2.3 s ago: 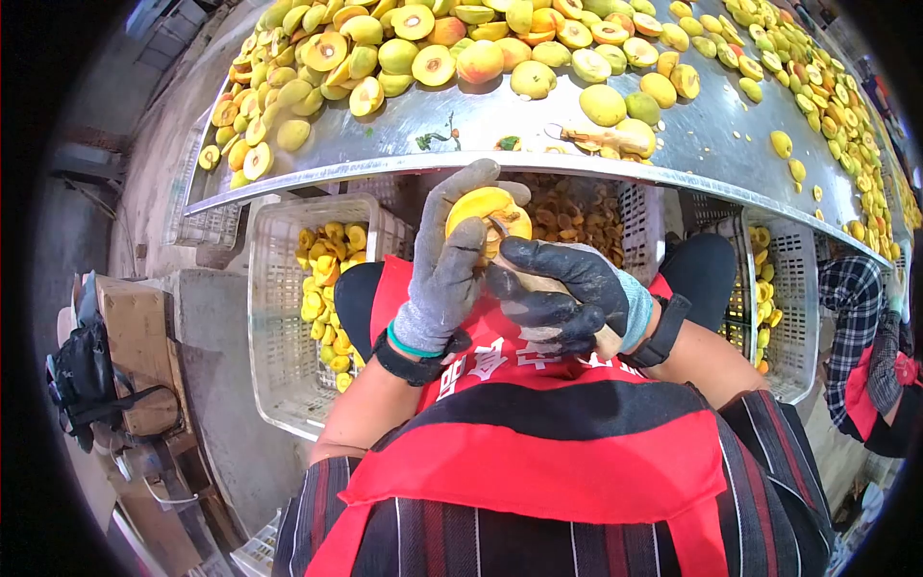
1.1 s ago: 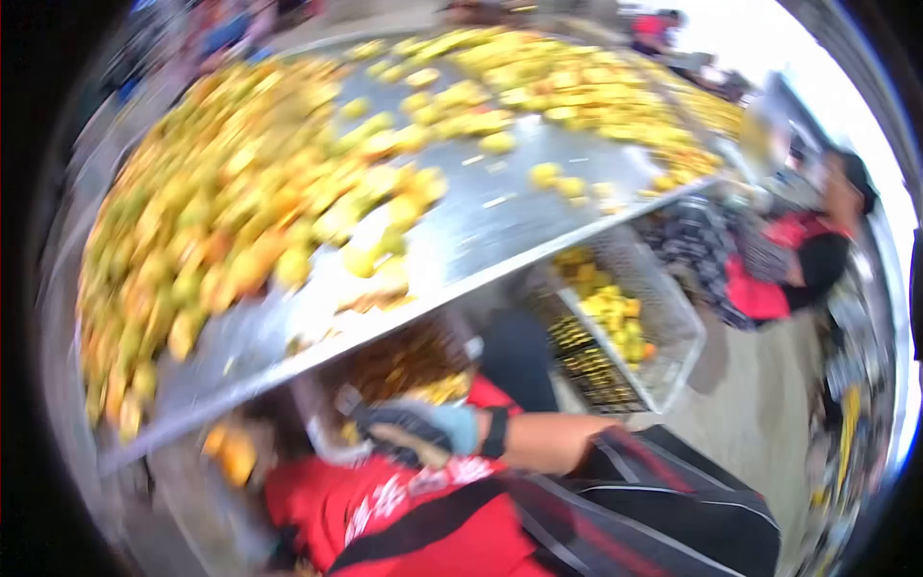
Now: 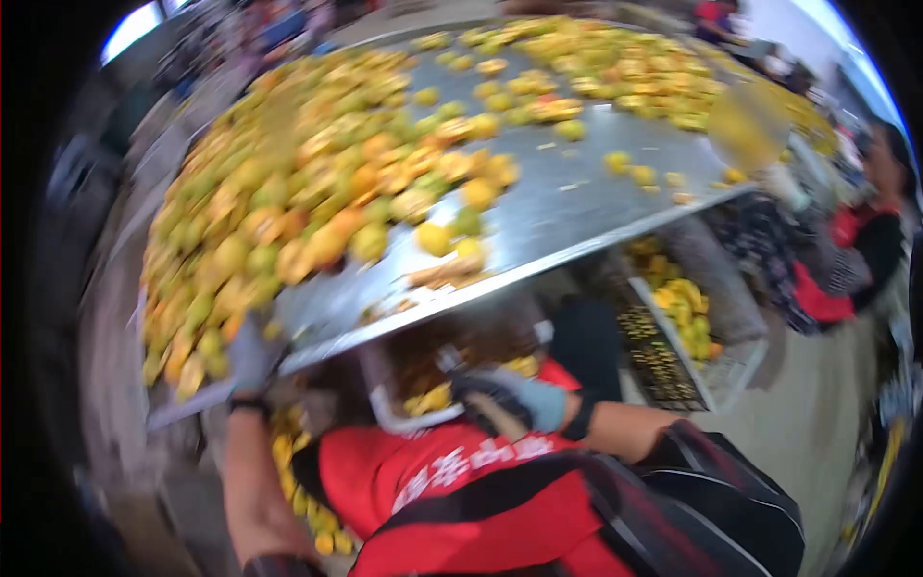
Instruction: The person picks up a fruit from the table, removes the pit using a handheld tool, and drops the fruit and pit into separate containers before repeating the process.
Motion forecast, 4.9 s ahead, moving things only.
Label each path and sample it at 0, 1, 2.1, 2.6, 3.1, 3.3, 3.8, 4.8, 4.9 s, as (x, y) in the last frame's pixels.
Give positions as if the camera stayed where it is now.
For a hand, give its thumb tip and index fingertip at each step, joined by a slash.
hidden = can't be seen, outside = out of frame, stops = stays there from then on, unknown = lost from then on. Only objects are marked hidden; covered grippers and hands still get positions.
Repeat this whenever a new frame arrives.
wooden-handled pitting tool: (483, 401) (386, 379) (388, 416) (418, 443) (458, 393) (464, 392) (432, 395) (367, 401) (370, 400)
yellow peach half: hidden (346, 375) (369, 396) (370, 395) (266, 434) hidden hidden hidden hidden
orange-blushed peach half: hidden (241, 349) (241, 349) (241, 349) (241, 349) (241, 349) (246, 337) (345, 392) (349, 394)
left hand: (283, 337)/(260, 311) (300, 373)/(346, 342) (341, 375)/(366, 360) (341, 383)/(368, 359) (249, 424)/(250, 411) (229, 381)/(219, 375) (242, 332)/(241, 324) (316, 391)/(340, 357) (320, 387)/(346, 363)
right hand: (470, 389)/(458, 400) (392, 403)/(399, 385) (380, 433)/(399, 441) (385, 424)/(395, 455) (445, 367)/(444, 397) (454, 364)/(451, 396) (413, 384)/(419, 403) (374, 422)/(372, 416) (381, 422)/(379, 407)

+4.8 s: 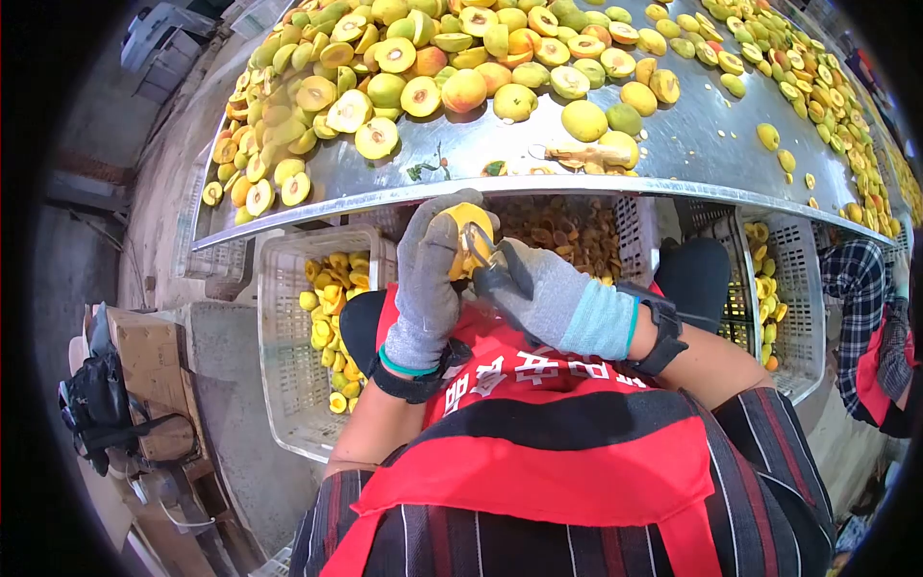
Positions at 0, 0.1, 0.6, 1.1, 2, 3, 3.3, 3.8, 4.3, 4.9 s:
wooden-handled pitting tool: (486, 255) (486, 257) (484, 267) (498, 273) (496, 275) (511, 308) (488, 277) (516, 303) (528, 310) (607, 282)
orange-blushed peach half: (467, 235) (468, 240) (462, 241) (461, 235) (469, 238) (461, 236) (483, 248) (470, 242) (479, 231) hidden
left hand: (436, 220)/(471, 194) (441, 219)/(475, 204) (432, 228)/(464, 198) (457, 227)/(465, 194) (467, 235)/(476, 201) (478, 249)/(457, 191) (475, 226)/(496, 219) (458, 222)/(471, 198) (437, 205)/(481, 184) (298, 210)/(294, 202)
right hand: (488, 282)/(482, 275) (491, 285)/(492, 268) (480, 290)/(484, 291) (480, 298)/(490, 312) (481, 295)/(488, 286) (475, 281)/(476, 297) (479, 298)/(481, 285) (474, 278)/(486, 304) (494, 264)/(493, 315) (605, 247)/(593, 286)

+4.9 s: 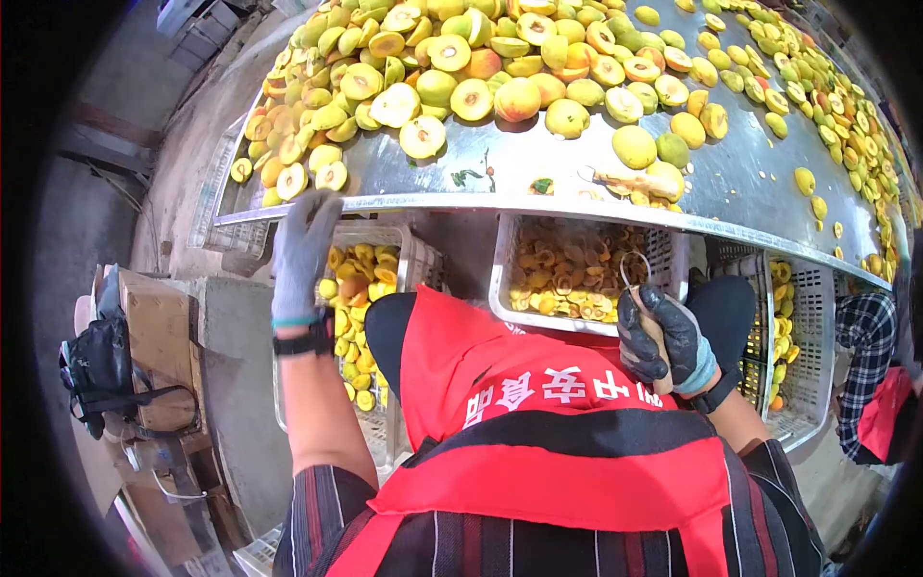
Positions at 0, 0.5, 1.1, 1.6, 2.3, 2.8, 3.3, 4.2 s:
wooden-handled pitting tool: (648, 320) (617, 295) (571, 267) (545, 285) (560, 330) (588, 348) (635, 307) (581, 239)
yellow-green peach half: (423, 137) (460, 135) (530, 250) (533, 270) (545, 274) (547, 267) (403, 262) hidden
large yellow peach half: (395, 104) (395, 104) (395, 104) (395, 104) (395, 104) (395, 104) (395, 104) (477, 164)
left hand: (337, 203)/(332, 194) (467, 136)/(449, 122) (511, 242)/(520, 196) (513, 249)/(524, 218) (547, 251)/(547, 234) (512, 229)/(547, 220) (395, 249)/(391, 231) (477, 176)/(474, 141)
right hand: (649, 285)/(634, 323) (604, 271)/(594, 294) (560, 278)/(558, 286) (545, 316)/(545, 315) (528, 338)/(536, 353) (556, 301)/(552, 342) (636, 266)/(623, 298) (564, 258)/(560, 261)

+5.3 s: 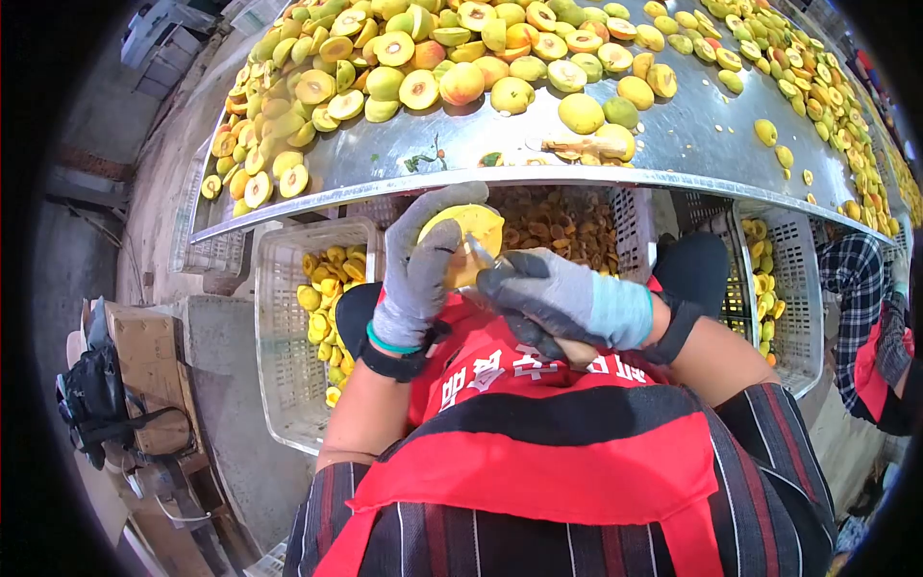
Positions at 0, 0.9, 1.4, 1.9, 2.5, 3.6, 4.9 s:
wooden-handled pitting tool: (512, 288) (530, 317) (519, 309) (588, 270) (557, 250) (498, 267) (568, 253)
large yellow peach half: (463, 241) (478, 249) (486, 221) (300, 279) hidden hidden hidden
yellow peach half: (293, 180) (293, 180) (293, 180) (293, 180) (343, 158) (451, 236) (412, 228)
left hand: (453, 227)/(478, 197) (477, 235)/(498, 207) (453, 208)/(472, 181) (285, 249)/(281, 238) (345, 155)/(335, 145) (452, 239)/(458, 195) (366, 207)/(406, 193)
right hand: (484, 287)/(505, 315) (491, 287)/(499, 325) (508, 277)/(504, 307) (584, 230)/(572, 260) (537, 227)/(536, 245) (477, 275)/(480, 289) (568, 216)/(560, 250)

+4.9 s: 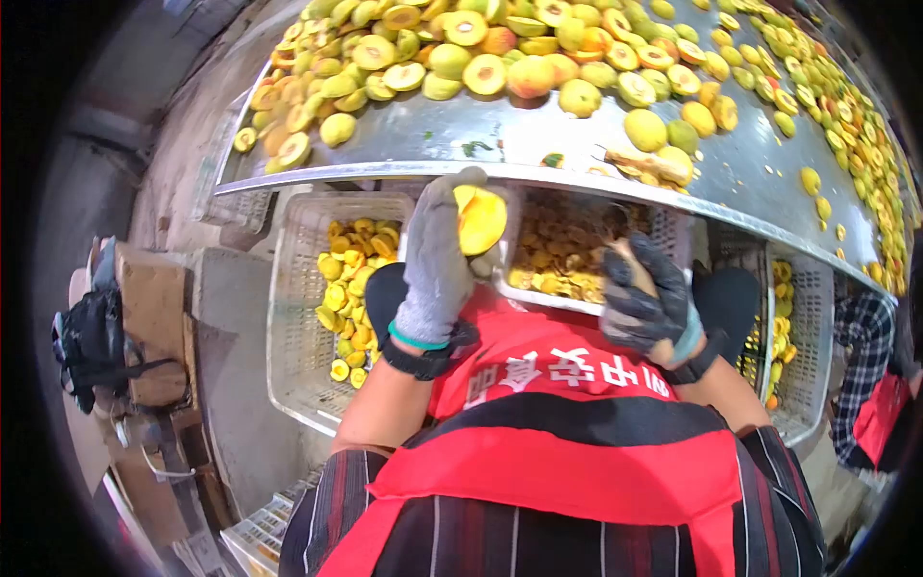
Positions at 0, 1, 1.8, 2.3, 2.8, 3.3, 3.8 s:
wooden-handled pitting tool: (635, 274) (612, 265) (590, 260) (567, 261) (603, 316) (611, 323) (612, 314)
yellow peach half: (337, 130) (393, 95) (557, 196) (561, 223) (551, 237) (568, 243) (574, 232)
left hand: (432, 189)/(475, 181) (388, 109)/(400, 91) (560, 230)/(527, 150) (551, 230)/(545, 168) (535, 228)/(543, 187) (546, 227)/(568, 195) (537, 214)/(565, 181)
right hand: (638, 237)/(630, 271) (600, 234)/(588, 265) (568, 243)/(562, 265) (552, 279)/(553, 286) (569, 286)/(564, 317) (582, 290)/(571, 322) (592, 268)/(583, 316)

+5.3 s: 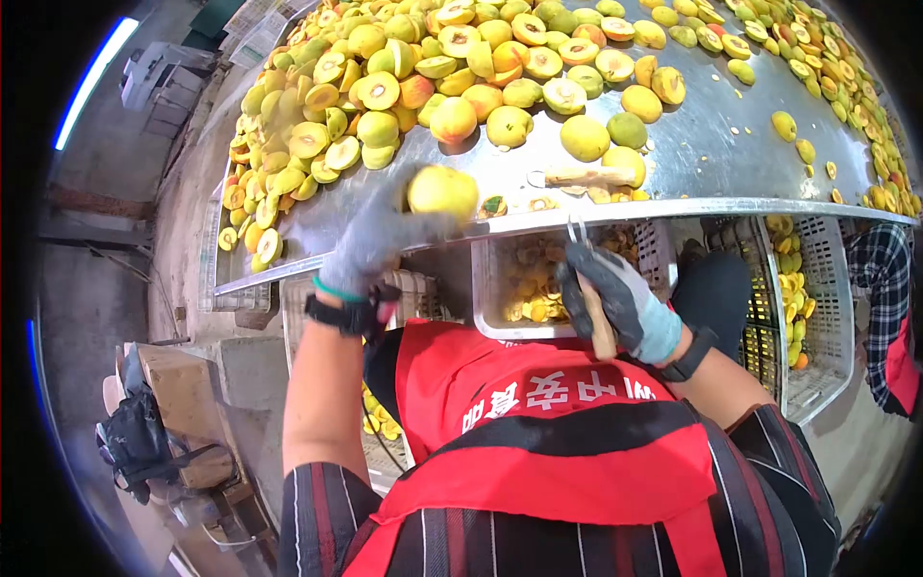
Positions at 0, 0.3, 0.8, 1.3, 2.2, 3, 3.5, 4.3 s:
wooden-handled pitting tool: (588, 288) (552, 300) (522, 317) (524, 312) (513, 317) (508, 324) (513, 351) (538, 373)
yellow-green peach half: (443, 193) (492, 280) (480, 317) (492, 318) (477, 307) (498, 312) (480, 314) (502, 316)
left hand: (458, 217)/(447, 175) (483, 283)/(489, 225) (431, 291)/(497, 271) (452, 295)/(499, 269) (481, 293)/(483, 271) (487, 292)/(496, 268) (472, 301)/(470, 265) (477, 293)/(504, 263)
right hand: (576, 255)/(563, 275) (527, 285)/(515, 255) (524, 351)/(530, 317) (525, 340)/(534, 308) (512, 350)/(513, 352) (493, 350)/(495, 333) (488, 365)/(507, 376) (496, 375)/(515, 387)

